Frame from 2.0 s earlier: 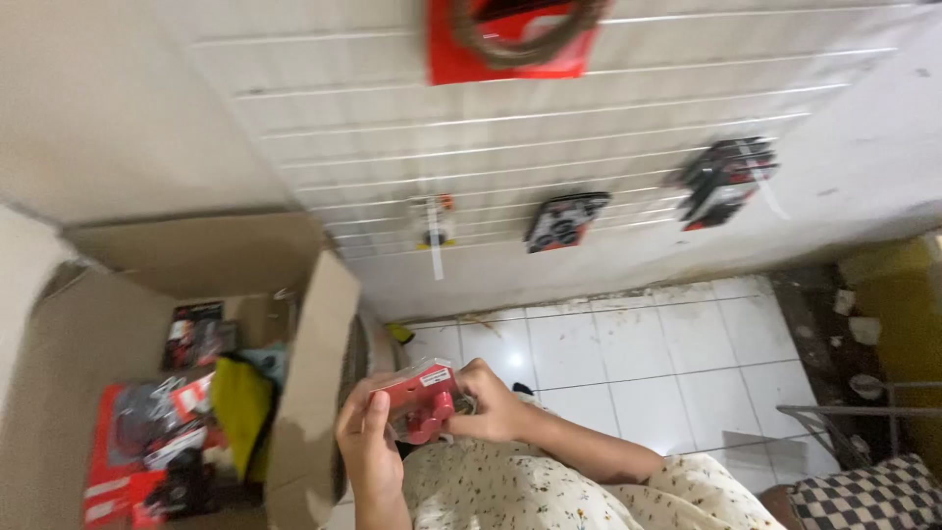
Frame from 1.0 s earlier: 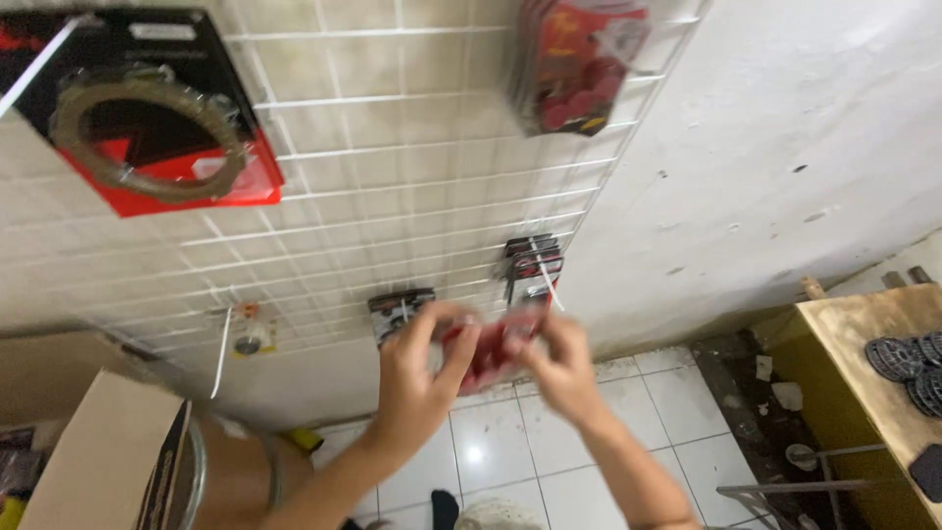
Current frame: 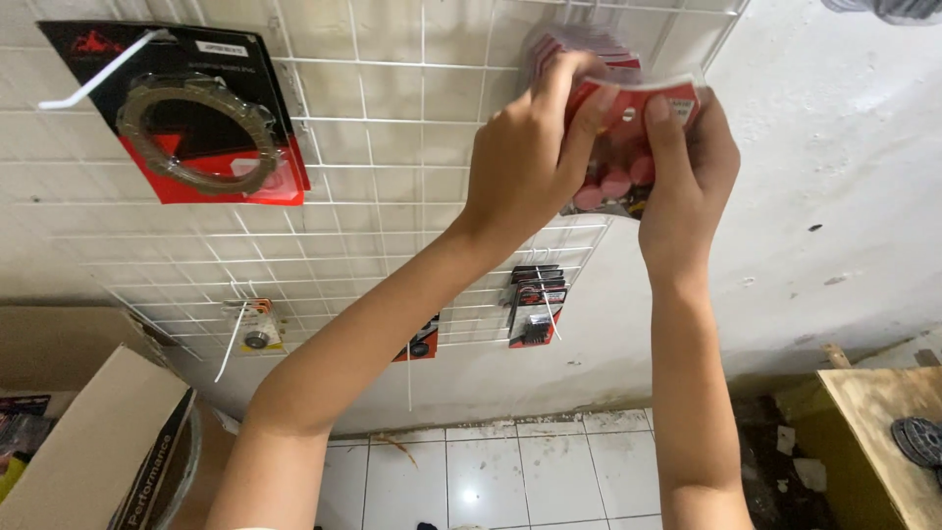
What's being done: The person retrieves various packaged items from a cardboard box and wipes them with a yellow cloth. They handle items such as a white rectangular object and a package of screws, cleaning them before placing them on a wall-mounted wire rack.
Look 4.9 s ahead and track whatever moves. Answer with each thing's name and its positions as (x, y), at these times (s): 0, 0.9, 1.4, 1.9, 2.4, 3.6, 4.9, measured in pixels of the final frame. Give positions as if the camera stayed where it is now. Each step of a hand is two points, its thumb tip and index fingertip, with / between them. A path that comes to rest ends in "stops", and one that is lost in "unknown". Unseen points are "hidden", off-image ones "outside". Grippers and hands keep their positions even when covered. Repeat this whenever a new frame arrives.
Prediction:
red blister packs of rollers: (624, 150) (592, 101) (651, 143) hidden hidden hidden hidden
left hand: (607, 91)/(594, 64) (581, 81)/(550, 16) (582, 250)/(581, 176) outside outside unknown
right hand: (665, 101)/(645, 116) (631, 83)/(657, 38) (711, 155)/(697, 102) (435, 349)/(428, 330) outside unknown

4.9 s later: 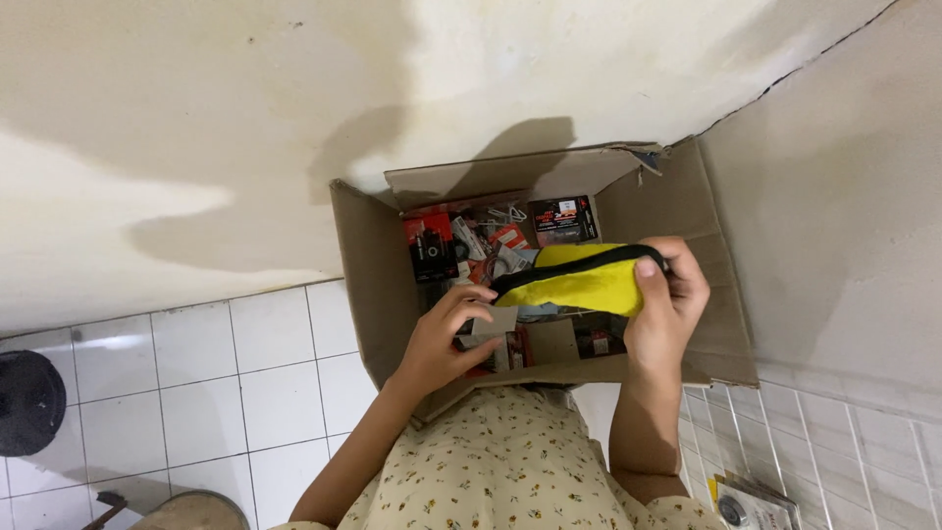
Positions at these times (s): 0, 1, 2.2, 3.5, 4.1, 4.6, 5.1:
yellow cloth with black trim: (581, 280) (585, 298) (462, 310) (467, 326) (475, 326) (482, 323) (495, 331)
left hand: (500, 344)/(489, 316) (461, 312)/(459, 303) (463, 316)/(459, 302) (469, 329)/(464, 301) (472, 332)/(463, 300) (456, 337)/(455, 306) (454, 336)/(448, 308)
right hand: (639, 257)/(636, 256) (721, 267)/(711, 272) (479, 336)/(483, 321) (478, 332)/(485, 320) (483, 331)/(487, 326) (503, 339)/(518, 318) (527, 335)/(542, 320)

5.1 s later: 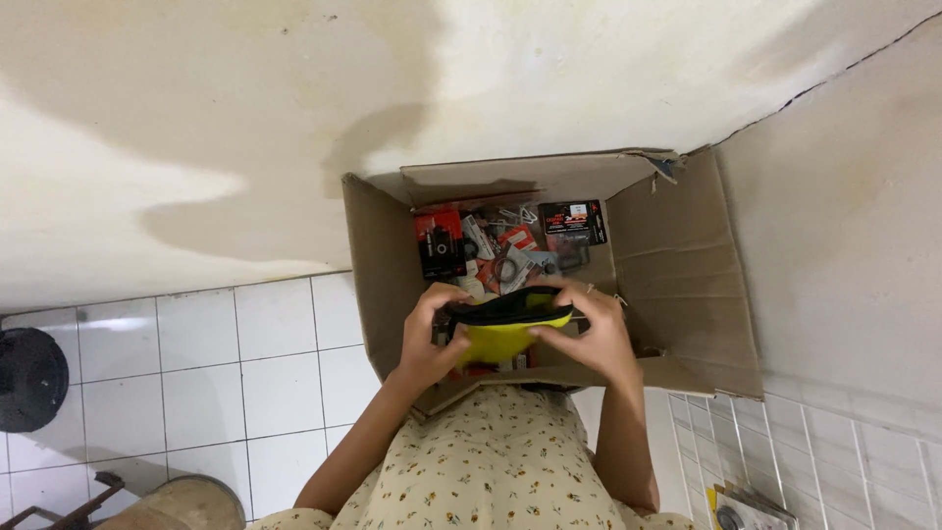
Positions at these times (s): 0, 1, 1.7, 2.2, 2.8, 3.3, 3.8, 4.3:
yellow cloth with black trim: (503, 322) (507, 320) (529, 294) (563, 254) (573, 298) (588, 258) (525, 333) (525, 278)
left hand: (463, 325)/(459, 296) (484, 330)/(479, 291) (483, 350)/(517, 341) (477, 330)/(494, 322) (474, 324)/(490, 317) (477, 321)/(491, 315) (473, 317)/(487, 310) (467, 317)/(475, 316)
right hand: (537, 327)/(553, 313) (524, 334)/(538, 272) (536, 298)/(535, 280) (539, 270)/(545, 241) (561, 311)/(571, 298) (571, 253)/(578, 245) (521, 335)/(516, 322) (521, 279)/(525, 257)

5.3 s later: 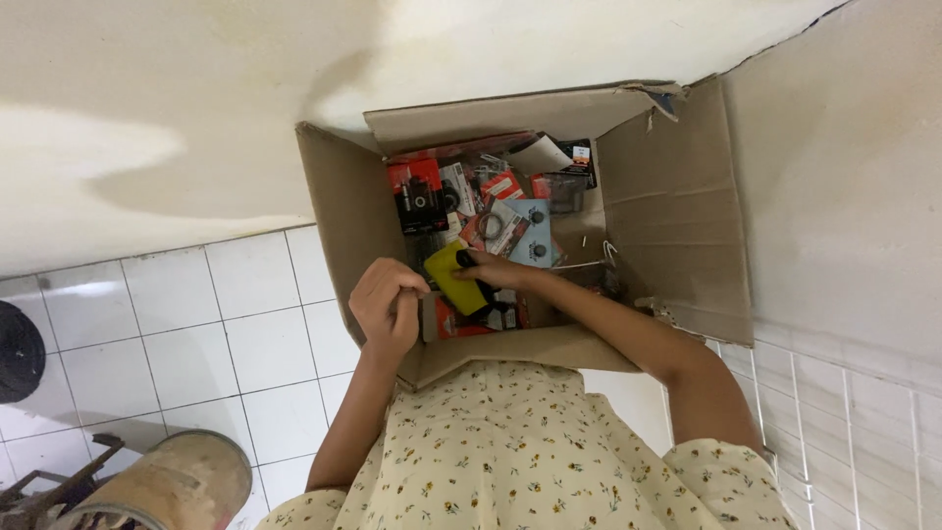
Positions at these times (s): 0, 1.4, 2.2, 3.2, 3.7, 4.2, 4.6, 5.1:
yellow cloth with black trim: (459, 277) (443, 342) (474, 286) (504, 254) (491, 267) (471, 267) (481, 264) (500, 251)
white rectangular package with hang hole: hidden (397, 248) (434, 256) (438, 266) (450, 281) (454, 288) (458, 289) (451, 280)
left hand: (404, 285)/(419, 290) (373, 265)/(415, 247) (400, 278)/(435, 264) (397, 270)/(439, 263) (406, 274)/(433, 248) (420, 277)/(454, 265) (427, 277)/(460, 263) (418, 269)/(455, 266)
right hand: (454, 272)/(453, 261) (446, 332)/(442, 300) (463, 294)/(469, 259) (485, 246)/(503, 216) (491, 270)/(479, 243) (479, 267)/(460, 250) (478, 271)/(465, 248) (509, 263)/(484, 231)

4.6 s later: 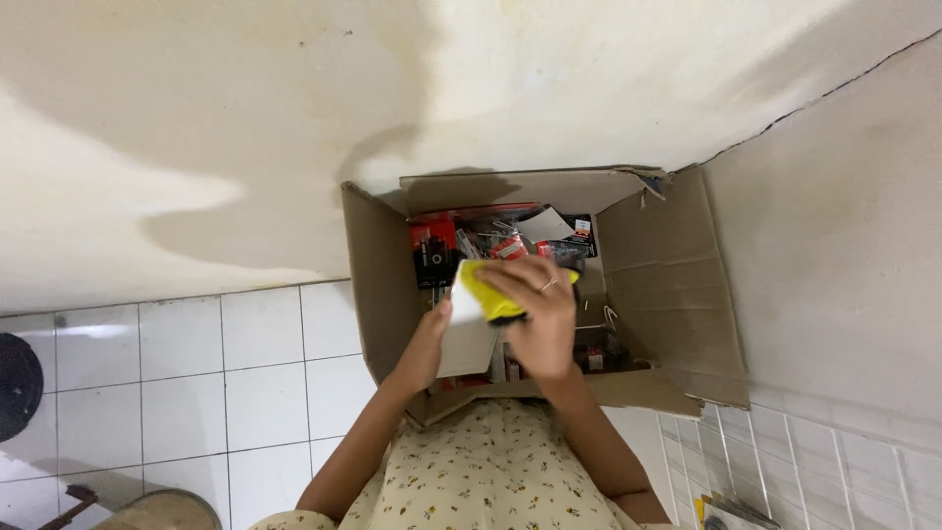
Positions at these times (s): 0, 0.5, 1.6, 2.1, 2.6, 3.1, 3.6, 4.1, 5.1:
yellow cloth with black trim: (497, 290) (514, 281) (468, 341) (496, 307) (488, 321) (480, 341) (457, 344) (476, 331) (503, 268)
white rectangular package with hang hole: (471, 318) (465, 311) (461, 280) (466, 297) (459, 284) (432, 280) (453, 286) (445, 295) (461, 306)
left hand: (445, 303)/(473, 296) (437, 296)/(469, 299) (428, 297)/(453, 278) (443, 306)/(450, 271) (430, 302)/(445, 274) (400, 293)/(435, 281) (411, 307)/(459, 302) (412, 302)/(454, 302) (433, 298)/(468, 296)
right hand: (494, 298)/(485, 273) (521, 294)/(502, 262) (488, 325)/(482, 287) (491, 308)/(490, 271) (484, 328)/(482, 287) (478, 333)/(488, 299) (448, 330)/(453, 295) (464, 328)/(465, 289) (496, 284)/(482, 254)

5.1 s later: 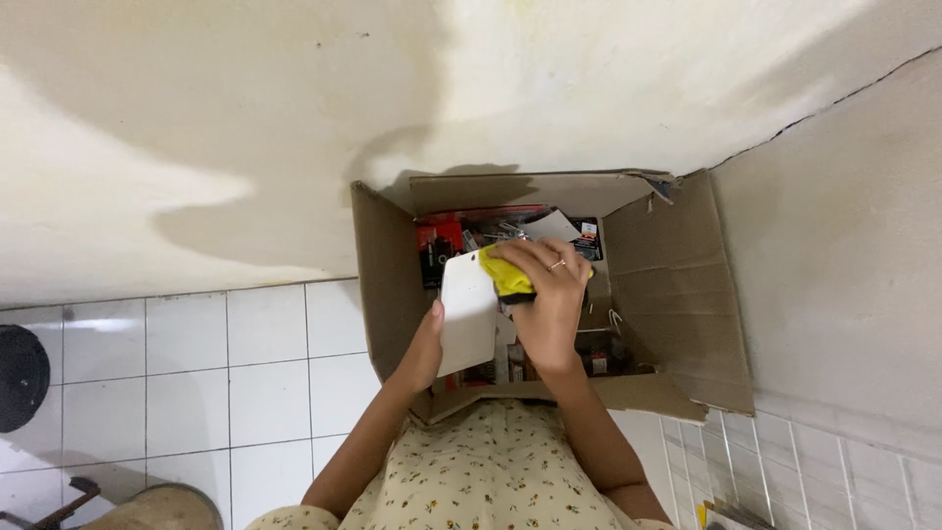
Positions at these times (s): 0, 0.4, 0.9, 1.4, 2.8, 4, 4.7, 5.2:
yellow cloth with black trim: (509, 274) (494, 290) (500, 281) (492, 324) (493, 318) (494, 330) (528, 303) (475, 340)
white rectangular package with hang hole: (467, 311) (467, 317) (467, 315) (451, 300) (452, 303) (430, 287) (481, 321) (472, 303)
left hand: (439, 302)/(474, 302) (438, 304)/(472, 304) (439, 302)/(471, 305) (420, 298)/(451, 295) (425, 312)/(459, 300) (400, 299)/(432, 289) (465, 304)/(487, 299) (439, 300)/(475, 302)
right hand: (502, 289)/(489, 259) (480, 285)/(476, 262) (481, 293)/(473, 270) (484, 308)/(487, 272) (488, 315)/(486, 285) (473, 329)/(482, 303) (510, 293)/(524, 271) (496, 336)/(488, 299)

